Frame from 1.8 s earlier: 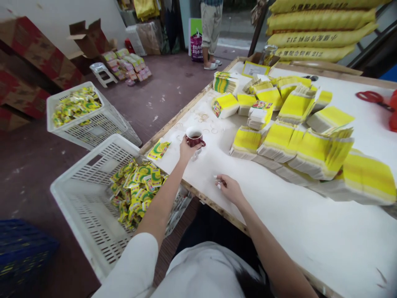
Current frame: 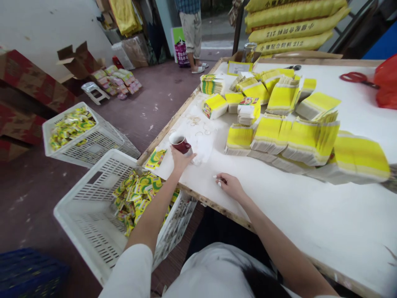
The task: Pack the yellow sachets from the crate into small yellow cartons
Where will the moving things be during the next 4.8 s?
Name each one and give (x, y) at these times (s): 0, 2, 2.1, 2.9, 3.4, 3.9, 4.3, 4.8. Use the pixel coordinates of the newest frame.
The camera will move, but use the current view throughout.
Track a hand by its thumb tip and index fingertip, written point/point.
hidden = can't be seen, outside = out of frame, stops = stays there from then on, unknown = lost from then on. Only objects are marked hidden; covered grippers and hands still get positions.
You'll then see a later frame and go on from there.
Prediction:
stack of flat yellow-green cartons: (270, 133) (267, 129) (266, 128) (223, 166) (204, 229) (191, 250) (207, 269) (212, 290)
right hand: (218, 181)/(215, 179) (218, 180)/(213, 178) (217, 180)/(213, 178) (224, 163)/(220, 160) (220, 229)/(215, 197) (213, 250)/(205, 230) (215, 260)/(213, 247) (220, 276)/(215, 264)

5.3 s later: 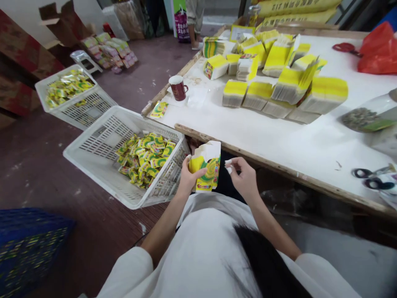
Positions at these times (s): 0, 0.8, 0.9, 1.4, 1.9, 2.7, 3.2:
stack of flat yellow-green cartons: (206, 166) (209, 168) (209, 169) (210, 169) (215, 168) (219, 171) (198, 160)
left hand: (206, 169)/(191, 156) (215, 176)/(196, 161) (215, 176)/(195, 161) (215, 177)/(196, 160) (220, 178)/(205, 161) (222, 181)/(205, 161) (198, 161)/(193, 157)
right hand: (227, 167)/(225, 164) (218, 171)/(218, 170) (219, 171)/(220, 171) (216, 170)/(219, 172) (223, 160)/(224, 166) (220, 143)/(218, 144) (214, 177)/(214, 167)

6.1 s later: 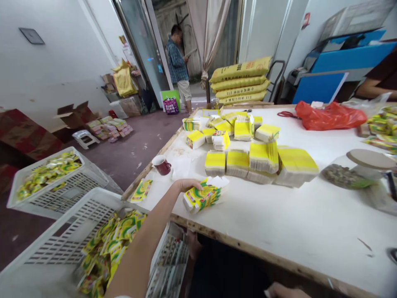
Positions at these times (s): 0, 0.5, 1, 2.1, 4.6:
stack of flat yellow-green cartons: (205, 195) (205, 193) (204, 194) (197, 203) (193, 208)
left hand: (202, 191)/(209, 188) (189, 179)/(190, 179) unknown
right hand: outside (232, 178)/(229, 183) (218, 181)/(217, 179) (210, 203)/(210, 198) (193, 259)/(190, 252)

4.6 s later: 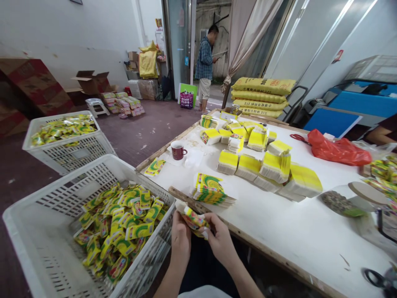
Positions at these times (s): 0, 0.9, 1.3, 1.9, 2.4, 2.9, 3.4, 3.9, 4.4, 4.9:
small yellow-green carton: (194, 220) (210, 234) (204, 232) (204, 234) (200, 228) (203, 220) (197, 218) (199, 220) (204, 220) (204, 220)
right hand: (200, 231)/(198, 226) (211, 222)/(204, 211) (209, 237)/(199, 220) (211, 247)/(204, 236) (208, 233)/(202, 224) (209, 230)/(208, 216) (211, 230)/(206, 229) (208, 232)/(207, 218) (213, 220)/(212, 198) (215, 221)/(215, 195)

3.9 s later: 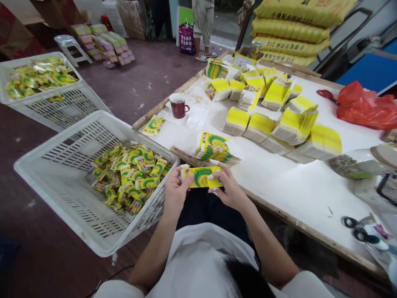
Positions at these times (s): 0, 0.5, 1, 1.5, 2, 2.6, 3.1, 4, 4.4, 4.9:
small yellow-green carton: (202, 177) (206, 178) (206, 178) (207, 179) (207, 179) (206, 179) (150, 168) hidden hidden hidden
small yellow-green carton: hidden hidden hidden hidden hidden hidden hidden (214, 145) (177, 181) (183, 180)
left hand: (194, 174)/(188, 167) (198, 178)/(192, 171) (198, 179)/(193, 172) (199, 181)/(193, 174) (199, 181)/(194, 175) (198, 180)/(193, 175) (147, 165)/(140, 169) (154, 171)/(141, 168) (169, 176)/(184, 170) (180, 178)/(191, 175)
right hand: (209, 188)/(209, 176) (216, 178)/(216, 158) (218, 179)/(220, 155) (220, 179)/(220, 155) (222, 173)/(217, 157) (211, 184)/(217, 159) (227, 152)/(227, 145) (223, 158)/(227, 154) (195, 193)/(198, 191) (193, 193)/(199, 187)

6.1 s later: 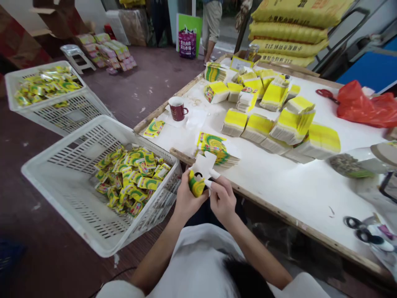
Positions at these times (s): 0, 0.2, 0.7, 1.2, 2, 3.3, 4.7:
small yellow-green carton: (200, 176) (197, 175) (202, 187) (207, 180) (202, 179) (198, 184) (142, 170)
left hand: (208, 192)/(194, 170) (204, 187)/(187, 168) (213, 194)/(195, 174) (202, 185)/(201, 179) (205, 188)/(191, 172) (195, 182)/(186, 173) (147, 171)/(131, 169)
right hand: (211, 190)/(203, 185) (211, 193)/(212, 181) (205, 179)/(201, 182) (211, 186)/(217, 185) (213, 185)/(209, 183) (210, 192)/(203, 189) (225, 155)/(226, 148)

